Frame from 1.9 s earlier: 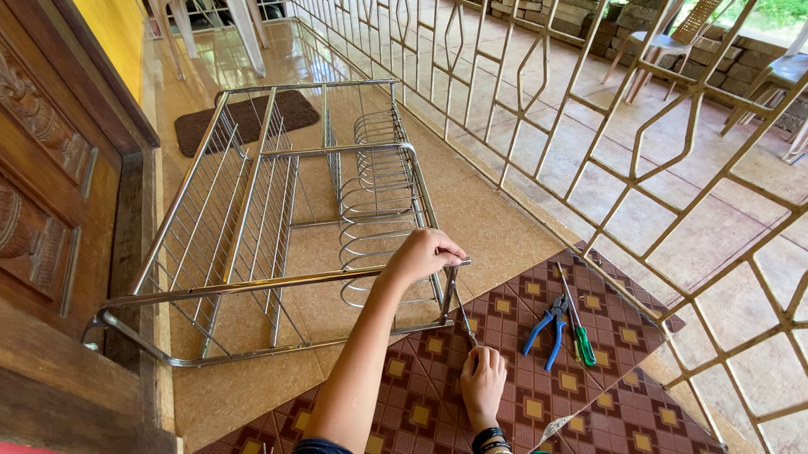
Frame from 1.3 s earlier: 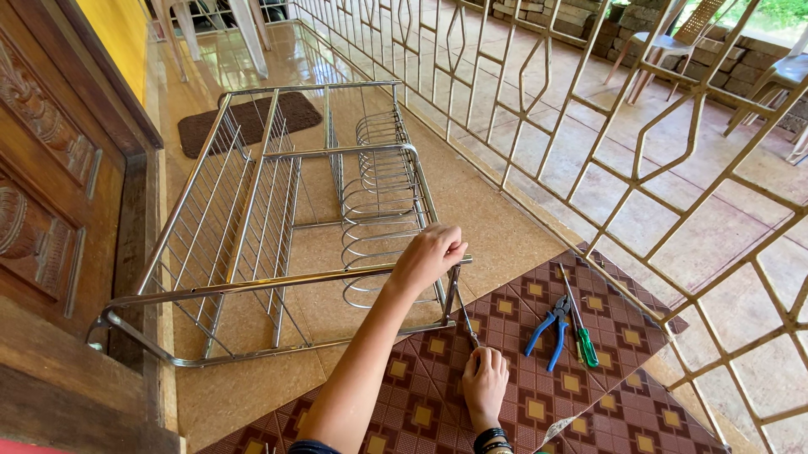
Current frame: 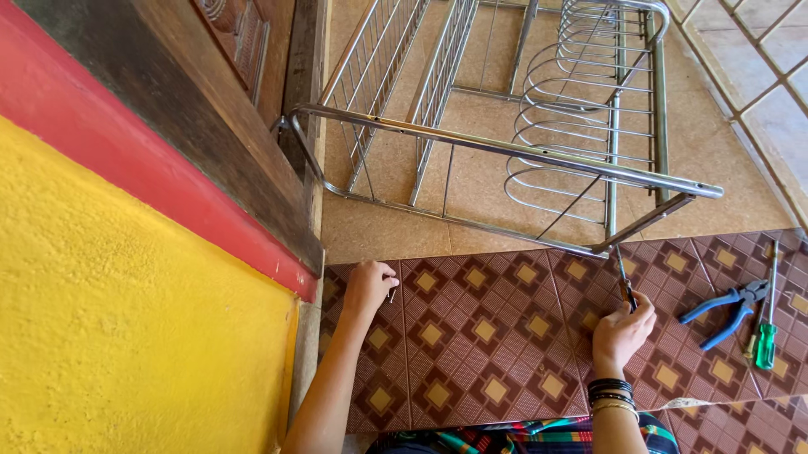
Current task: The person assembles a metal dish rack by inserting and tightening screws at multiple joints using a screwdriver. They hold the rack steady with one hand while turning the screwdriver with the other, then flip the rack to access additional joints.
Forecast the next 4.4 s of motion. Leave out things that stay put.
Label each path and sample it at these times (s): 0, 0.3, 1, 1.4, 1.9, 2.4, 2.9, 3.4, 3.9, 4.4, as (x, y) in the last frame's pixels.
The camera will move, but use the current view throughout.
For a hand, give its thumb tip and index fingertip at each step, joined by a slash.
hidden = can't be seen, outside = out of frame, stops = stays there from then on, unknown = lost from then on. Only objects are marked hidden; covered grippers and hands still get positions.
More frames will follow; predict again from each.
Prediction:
brown-handled screwdriver: (627, 289) (625, 284) (622, 289) (652, 286) (658, 289) (649, 284) (675, 279) (669, 271) (661, 273) (688, 270)
left hand: (396, 281)/(394, 273) (402, 283)/(396, 274) (633, 242)/(623, 219) (641, 232)/(644, 233) (642, 202)/(633, 198) (647, 195)/(637, 199) (657, 198)/(660, 188) (657, 194)/(662, 191) (653, 202)/(651, 205) (654, 205)/(656, 215)
right hand: (627, 304)/(637, 299) (624, 303)/(633, 295) (632, 308)/(624, 298) (667, 309)/(641, 310) (666, 315)/(647, 306) (657, 303)/(643, 297) (680, 299)/(678, 291) (685, 289)/(679, 280) (661, 292)/(658, 281) (681, 301)/(703, 280)

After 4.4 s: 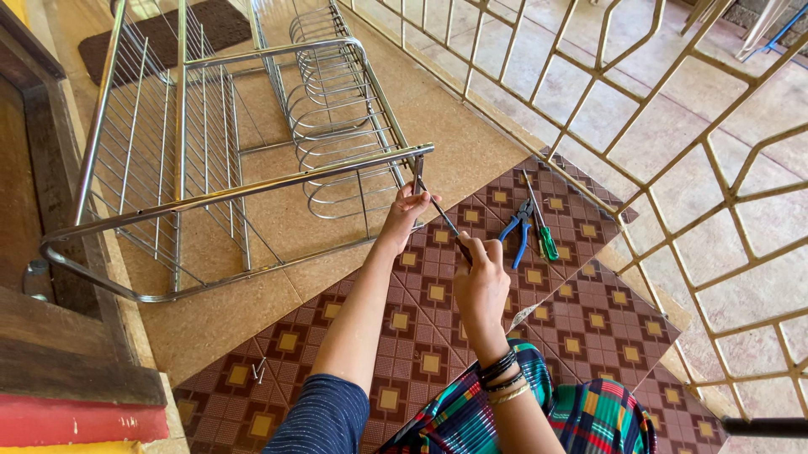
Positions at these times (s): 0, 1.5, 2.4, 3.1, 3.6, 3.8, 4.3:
brown-handled screwdriver: (454, 233) (452, 242) (449, 243) (452, 242) (449, 240) (450, 238) (451, 255)
left hand: (428, 195)/(436, 200) (420, 192)/(451, 152) (415, 185)/(430, 163) (412, 179)/(422, 176) (415, 177)/(417, 175) (409, 183)/(415, 176) (415, 178)/(412, 175)
right hand: (463, 256)/(465, 235) (456, 252)/(459, 249) (450, 252)/(454, 254) (458, 247)/(457, 254) (452, 258)/(462, 248) (459, 257)/(464, 248) (449, 265)/(459, 258)

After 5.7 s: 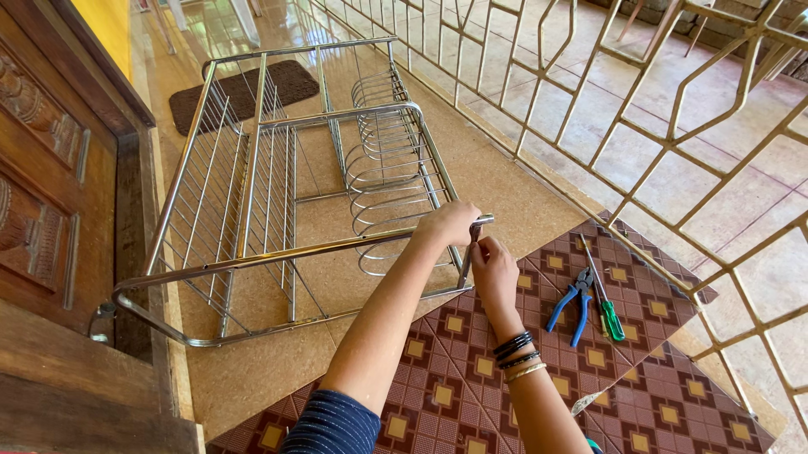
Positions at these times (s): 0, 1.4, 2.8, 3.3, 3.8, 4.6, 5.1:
brown-handled screwdriver: hidden (492, 307) (507, 304) stops
left hand: (464, 240)/(464, 236) (471, 237)/(469, 231) (475, 247)/(490, 257) (482, 248)/(498, 255) (480, 250)/(496, 255) (484, 252)/(489, 260) (486, 256)/(490, 262)
right hand: (475, 242)/(480, 250) (495, 319)/(500, 335) (511, 312)/(515, 309) (516, 312)/(520, 309) (515, 314)/(520, 310) (513, 322)/(523, 308) (517, 317)/(519, 319)

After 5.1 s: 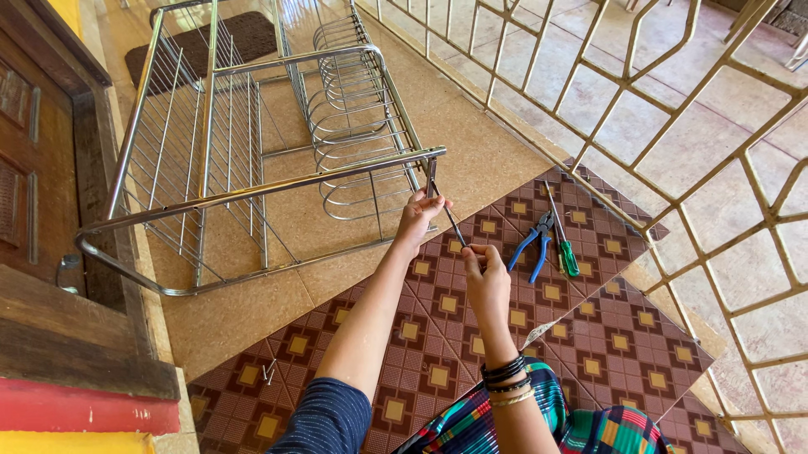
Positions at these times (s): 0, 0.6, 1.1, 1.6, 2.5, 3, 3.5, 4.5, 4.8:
brown-handled screwdriver: (462, 242) (462, 246) (461, 253) (452, 255) (458, 251) (459, 252) (456, 252) (459, 250) (452, 256)
right hand: (468, 251)/(471, 254) (464, 256)/(469, 259) (472, 251)/(459, 260) (473, 260)/(452, 266) (460, 255)/(459, 257) (464, 256)/(466, 261) (465, 251)/(453, 262) (452, 257)/(462, 260) (465, 258)/(446, 263)

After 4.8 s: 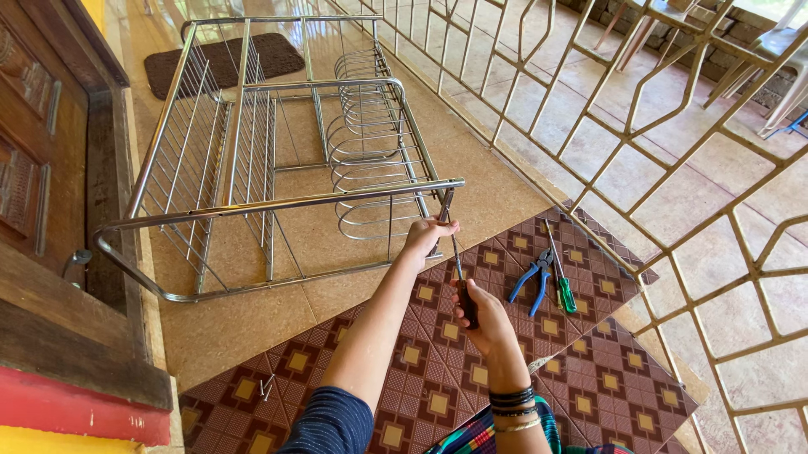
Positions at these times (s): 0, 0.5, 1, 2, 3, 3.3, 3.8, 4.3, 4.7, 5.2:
right hand: (473, 279)/(453, 282) (481, 277)/(474, 281) (484, 275)/(475, 283) (477, 273)/(467, 280) (462, 277)/(467, 280) (475, 273)/(469, 282) (477, 275)/(465, 284) (484, 271)/(466, 284) (474, 274)/(473, 281) (469, 273)/(473, 279)

